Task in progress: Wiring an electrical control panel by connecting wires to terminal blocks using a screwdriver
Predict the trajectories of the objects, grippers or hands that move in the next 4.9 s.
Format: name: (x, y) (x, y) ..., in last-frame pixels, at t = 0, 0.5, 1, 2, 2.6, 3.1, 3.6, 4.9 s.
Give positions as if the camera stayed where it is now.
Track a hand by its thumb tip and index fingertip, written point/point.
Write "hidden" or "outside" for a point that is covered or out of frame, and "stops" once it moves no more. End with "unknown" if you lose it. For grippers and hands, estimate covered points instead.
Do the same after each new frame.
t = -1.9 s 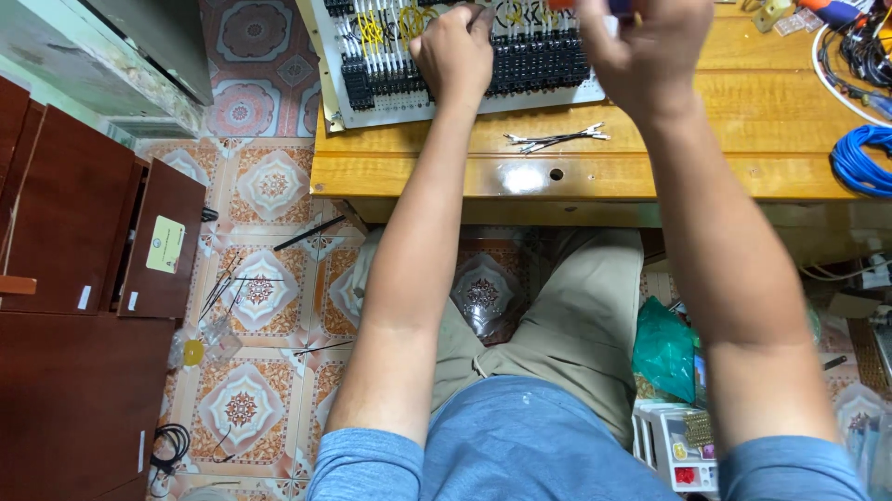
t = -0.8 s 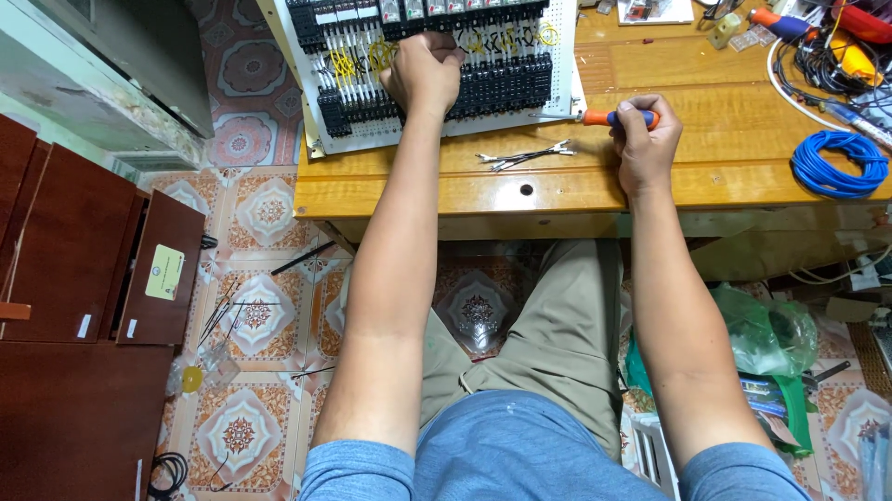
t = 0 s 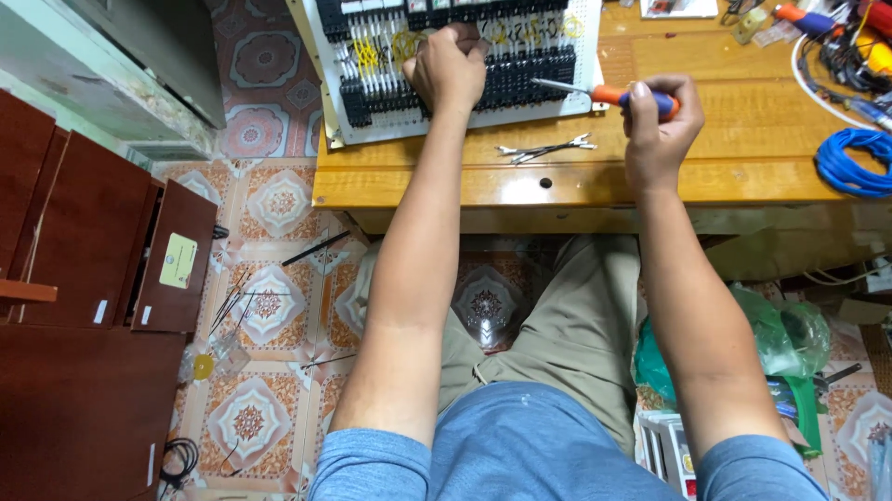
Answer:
orange and blue screwdriver: (605, 93) (518, 67) (508, 70) (505, 60) hidden hidden hidden hidden
right hand: (639, 85)/(645, 95) (521, 65)/(537, 64) (511, 76)/(515, 65) (503, 91)/(493, 62) (492, 77)/(484, 58) (486, 94)/(489, 62) (482, 92)/(493, 66) (522, 90)/(518, 81)

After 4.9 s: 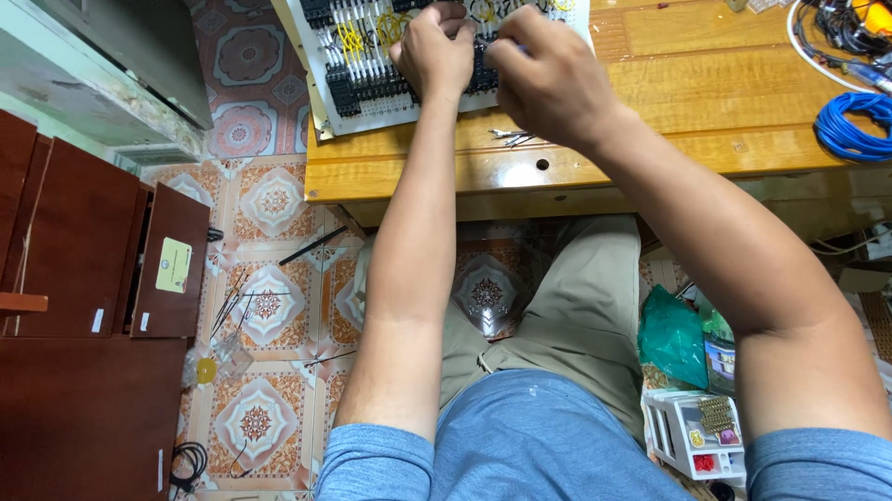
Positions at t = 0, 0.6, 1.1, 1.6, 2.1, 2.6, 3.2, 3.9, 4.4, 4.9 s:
orange and blue screwdriver: hidden (559, 41) (566, 49) (565, 55) (552, 54) (548, 54) (542, 55) (508, 51) (514, 42) (520, 34)
left hand: (473, 20)/(469, 14) (470, 20)/(453, 20) (472, 20)/(462, 31) (463, 28)/(451, 32) (462, 26)/(450, 33) (472, 24)/(463, 28) (469, 23)/(454, 32) (471, 20)/(463, 32) (468, 21)/(457, 20) (462, 22)/(453, 24)
right hand: (507, 68)/(501, 59) (582, 45)/(581, 47) (586, 56)/(588, 53) (585, 60)/(586, 62) (573, 62)/(576, 61) (567, 58)/(569, 59) (562, 58)/(566, 64) (520, 60)/(522, 62) (493, 64)/(485, 54) (499, 65)/(479, 28)

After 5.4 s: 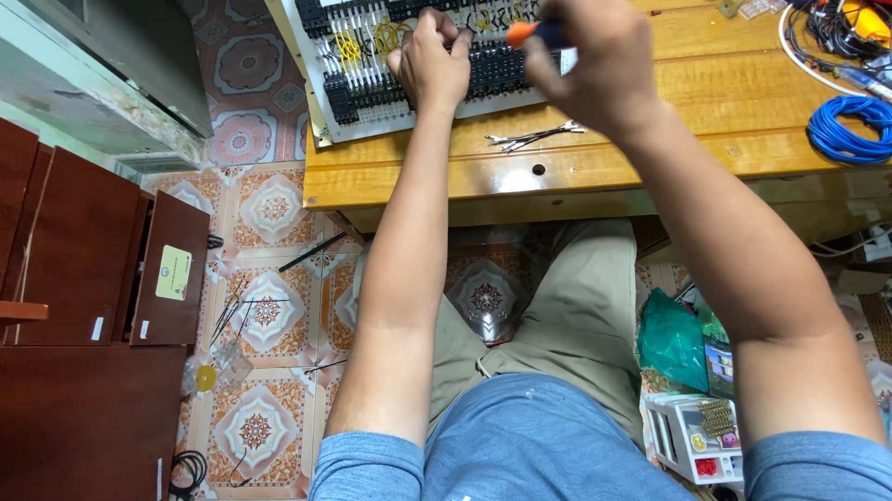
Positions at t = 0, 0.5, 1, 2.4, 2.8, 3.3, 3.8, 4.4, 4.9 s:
orange and blue screwdriver: (520, 33) (670, 68) (655, 81) (714, 80) (593, 116) (582, 135) (601, 136) (599, 246) (646, 253)
short black wire with white ends: hidden hidden hidden hidden hidden (541, 139) (543, 142) (559, 230) (594, 279)
left hand: (467, 33)/(454, 35) (469, 33)/(452, 30) (468, 31)/(452, 29) (526, 127)/(524, 122) (517, 142)/(520, 139) (519, 143)/(519, 140) (530, 152)/(528, 145) (564, 252)/(561, 230) (600, 295)/(595, 290)
right hand: (534, 37)/(546, 27) (693, 70)/(705, 71) (680, 80)/(690, 79) (682, 99)/(695, 77) (575, 125)/(579, 116) (574, 139)/(575, 129) (591, 126)/(585, 123) (567, 246)/(565, 249) (607, 242)/(611, 267)

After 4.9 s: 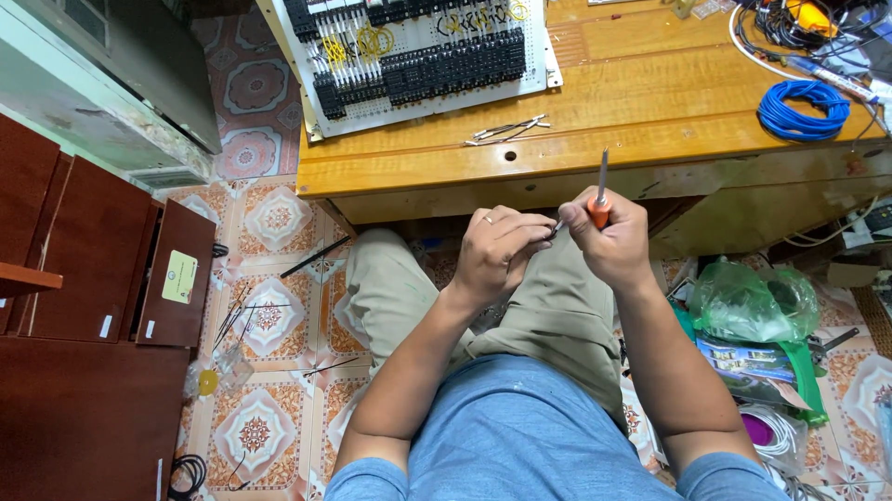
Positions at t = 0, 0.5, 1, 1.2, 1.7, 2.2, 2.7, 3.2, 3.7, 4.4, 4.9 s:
orange and blue screwdriver: (599, 207) (602, 194) (578, 207) (576, 209) (568, 223) (579, 222) (584, 228) (579, 231) (578, 196) (551, 200) (545, 212)
short black wire with white ends: (552, 231) (545, 220) (540, 224) (536, 225) (537, 237) (535, 236) (539, 241) (540, 242) (540, 217) (517, 196) (505, 181)
left hand: (554, 240)/(551, 238) (538, 233)/(545, 224) (532, 226)/(541, 223) (531, 226)/(540, 225) (531, 235)/(539, 238) (534, 245)/(542, 226) (537, 245)/(542, 235) (537, 248)/(543, 242) (539, 223)/(545, 223) (515, 199)/(518, 192) (497, 188)/(502, 183)
right hand: (564, 199)/(570, 223) (566, 195)/(571, 217) (543, 200)/(548, 210) (540, 214)/(545, 212) (537, 229)/(542, 234) (544, 231)/(548, 231) (547, 237)/(550, 241) (546, 239)/(554, 244) (545, 210)/(544, 201) (522, 208)/(530, 200) (510, 212)/(514, 207)

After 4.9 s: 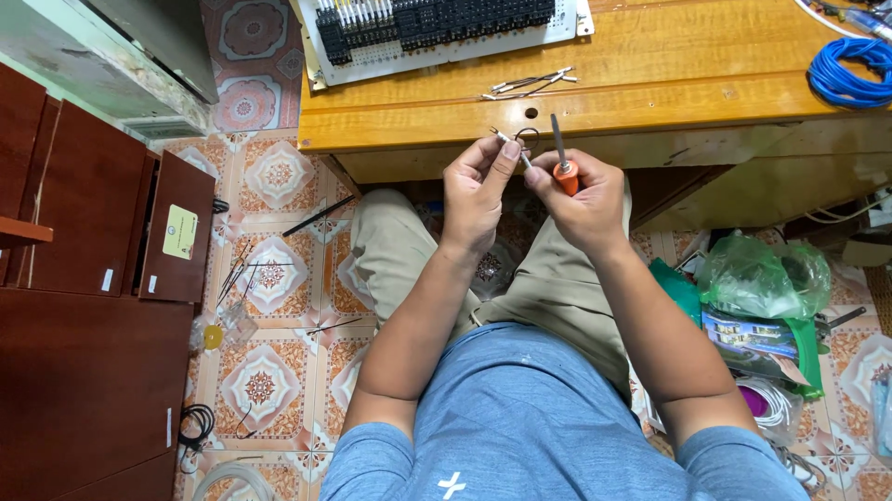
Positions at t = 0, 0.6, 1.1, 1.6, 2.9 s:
orange and blue screwdriver: (566, 173) (568, 175) (682, 7) (690, 11) (645, 10)
short black wire with white ends: (524, 136) (529, 143) outside stops
left hand: (516, 144)/(520, 138) (521, 145)/(521, 139) outside outside outside
right hand: (528, 171)/(532, 166) (533, 176)/(534, 174) (652, 2)/(650, 16) (657, 7)/(656, 17) (630, 43)/(631, 4)

